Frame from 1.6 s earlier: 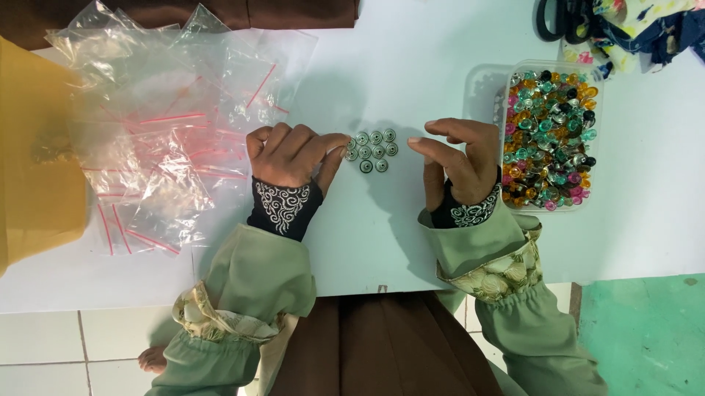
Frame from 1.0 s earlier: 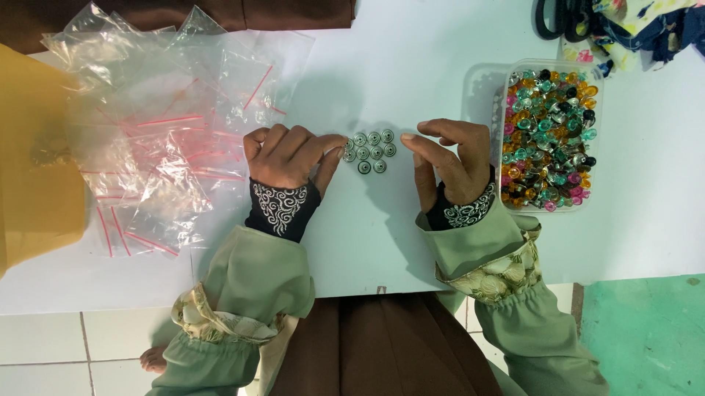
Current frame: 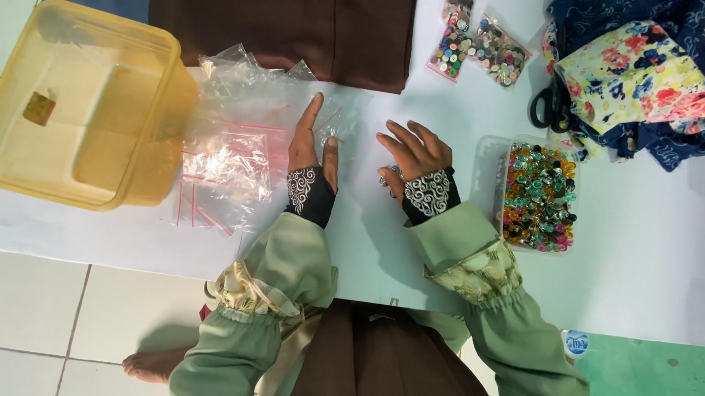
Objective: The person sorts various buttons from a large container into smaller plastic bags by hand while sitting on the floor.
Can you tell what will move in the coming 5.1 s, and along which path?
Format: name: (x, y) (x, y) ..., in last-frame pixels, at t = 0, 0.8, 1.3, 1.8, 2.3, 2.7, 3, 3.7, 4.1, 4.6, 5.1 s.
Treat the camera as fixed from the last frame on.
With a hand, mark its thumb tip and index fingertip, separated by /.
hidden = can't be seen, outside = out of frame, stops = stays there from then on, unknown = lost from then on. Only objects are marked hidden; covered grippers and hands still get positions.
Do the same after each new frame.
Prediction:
small clear zip bag with red seal: (344, 123) (358, 121) (390, 168) (404, 174) (407, 174) (409, 168) (408, 172) (428, 162) (415, 164) (406, 161) (410, 155)
left hand: (329, 139)/(317, 99) (339, 155)/(321, 103) (382, 176)/(378, 167) (395, 189)/(385, 180) (396, 194)/(392, 181) (393, 188)/(387, 179) (392, 194)/(385, 186) (391, 177)/(390, 139) (373, 159)/(374, 135) (372, 158)/(369, 140) (378, 163)/(373, 140)
right hand: (381, 168)/(377, 134) (384, 133)/(386, 124) (392, 183)/(386, 185) (409, 176)/(406, 162) (407, 178)/(406, 174) (407, 180)/(409, 174) (407, 181)/(410, 182) (415, 187)/(418, 185) (422, 185)/(421, 178) (411, 190)/(415, 187) (416, 179)/(415, 176)

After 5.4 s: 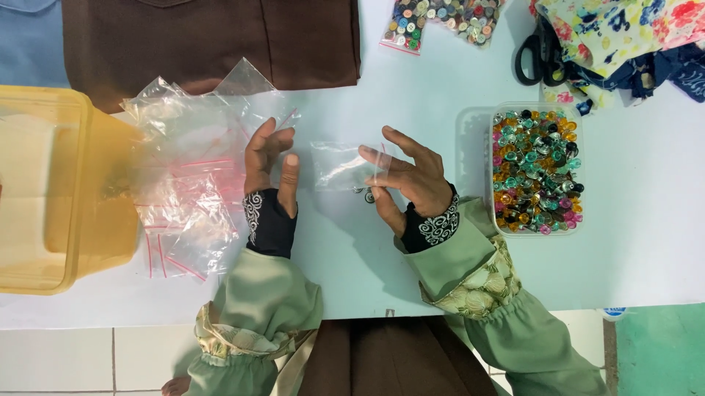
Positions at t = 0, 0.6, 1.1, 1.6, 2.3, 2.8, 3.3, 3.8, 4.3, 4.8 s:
small clear zip bag with red seal: (348, 166) (342, 184) (337, 192) (328, 184) (344, 185) stops
left hand: (294, 155)/(273, 122) (361, 192)/(348, 163) (326, 183)/(351, 169) (346, 185)/(333, 161) (362, 183)/(353, 161) (363, 185)/(353, 162) (363, 186)/(354, 165) (360, 187)/(349, 161) (363, 187)/(353, 168) (363, 189)/(351, 161)
right hand: (372, 184)/(364, 186) (350, 205)/(342, 191) (341, 224)/(337, 208) (372, 193)/(359, 178) (390, 171)/(381, 171) (389, 169)/(380, 175) (377, 180)/(379, 169) (385, 167)/(399, 165) (374, 185)/(372, 157) (373, 182)/(369, 178)

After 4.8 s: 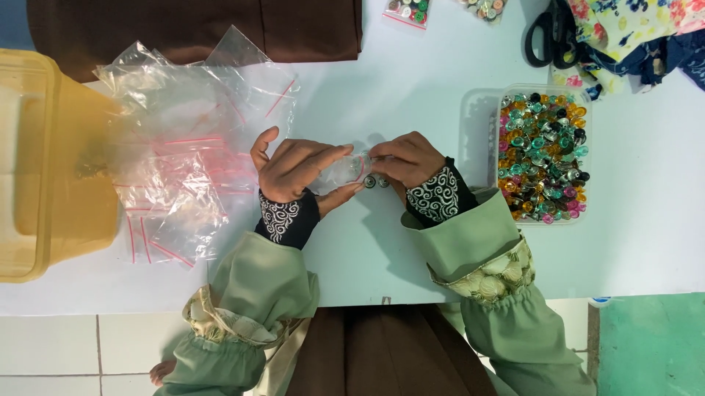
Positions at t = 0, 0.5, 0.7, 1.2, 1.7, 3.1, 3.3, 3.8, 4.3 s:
round silver button: (382, 154) (386, 153) (388, 153) (389, 156) (391, 160) (375, 167) hidden hidden hidden
round silver button: (371, 164) (371, 164) (371, 164) (371, 164) (371, 164) hidden (358, 184) hidden hidden
right hand: (373, 165)/(369, 161) (375, 164)/(376, 157) (382, 169)/(378, 159) (387, 158)/(385, 160) (394, 141)/(400, 144) (377, 148)/(385, 147) (359, 186)/(357, 173) (361, 164)/(362, 163) (372, 161)/(380, 160)

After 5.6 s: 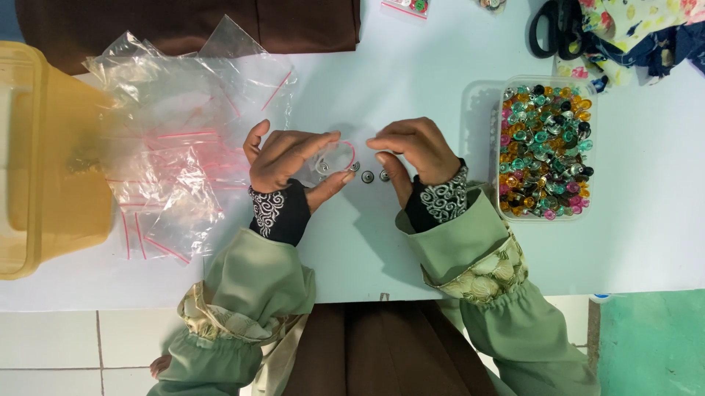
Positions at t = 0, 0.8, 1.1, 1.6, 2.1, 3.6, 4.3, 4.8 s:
small clear zip bag with red seal: (332, 158) (332, 160) (332, 160) (337, 165) (333, 171) (342, 177) (355, 161) (357, 172)
round silver button: (355, 166) (363, 163) (369, 159) (382, 151) hidden hidden hidden hidden
left hand: (358, 170)/(341, 135) (358, 170)/(341, 133) (357, 170)/(342, 135) (360, 173)/(348, 140) (356, 177)/(343, 144) (360, 189)/(354, 155) (377, 199)/(363, 143) (365, 188)/(357, 180)
right hand: (378, 149)/(370, 140) (359, 158)/(364, 158) (366, 153)/(368, 154) (383, 147)/(381, 141) (387, 162)/(375, 165) (366, 178)/(356, 175) (386, 164)/(389, 157) (381, 166)/(395, 138)

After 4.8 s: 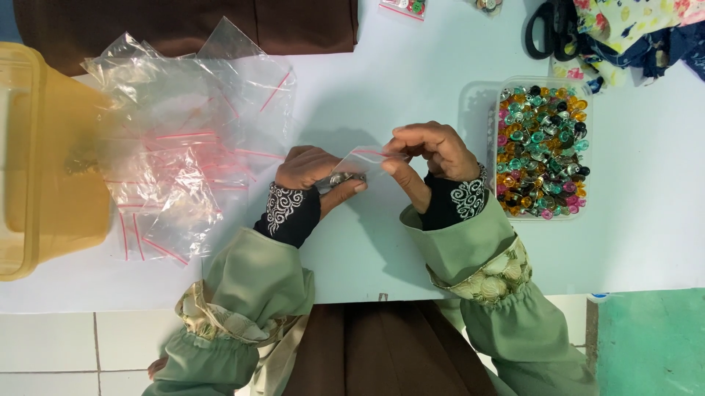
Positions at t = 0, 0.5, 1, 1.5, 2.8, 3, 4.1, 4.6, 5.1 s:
small clear zip bag with red seal: (357, 168) (354, 175) (359, 169) (355, 168) (367, 179) (370, 181) (373, 178) (365, 153) (382, 122)
left hand: (365, 185)/(357, 177) (371, 194)/(362, 186) (366, 199)/(364, 184) (365, 188)/(358, 160) (355, 154)/(349, 151) (349, 151)/(355, 147) (359, 151)/(359, 152) (356, 136)/(357, 125) (375, 147)/(347, 104)
right hand: (381, 162)/(395, 135) (377, 161)/(378, 161) (378, 156)/(381, 158) (372, 156)/(375, 158) (381, 156)/(383, 151) (381, 157)/(382, 150) (378, 153)/(379, 150) (372, 126)/(374, 123) (413, 95)/(406, 113)

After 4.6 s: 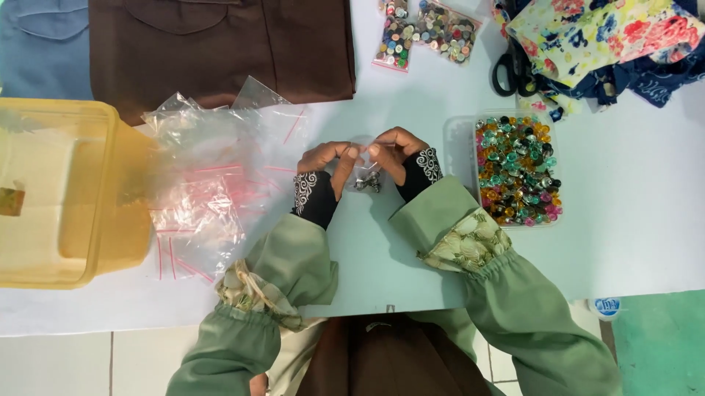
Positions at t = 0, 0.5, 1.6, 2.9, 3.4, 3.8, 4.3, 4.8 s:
small clear zip bag with red seal: (367, 169) (380, 148) (356, 155) (374, 159) (373, 152) (386, 149) (386, 150) (382, 166)
left hand: (360, 154)/(360, 148) (374, 158)/(352, 128) (347, 145)/(351, 144) (361, 168)/(356, 141) (357, 154)/(355, 133) (363, 168)/(358, 142) (359, 182)/(368, 156) (370, 172)/(367, 156)
right hand: (371, 148)/(373, 149) (401, 123)/(397, 138) (367, 149)/(369, 128) (436, 92)/(444, 75) (377, 159)/(379, 157) (373, 167)/(376, 152) (375, 171)/(380, 160) (380, 173)/(383, 162)

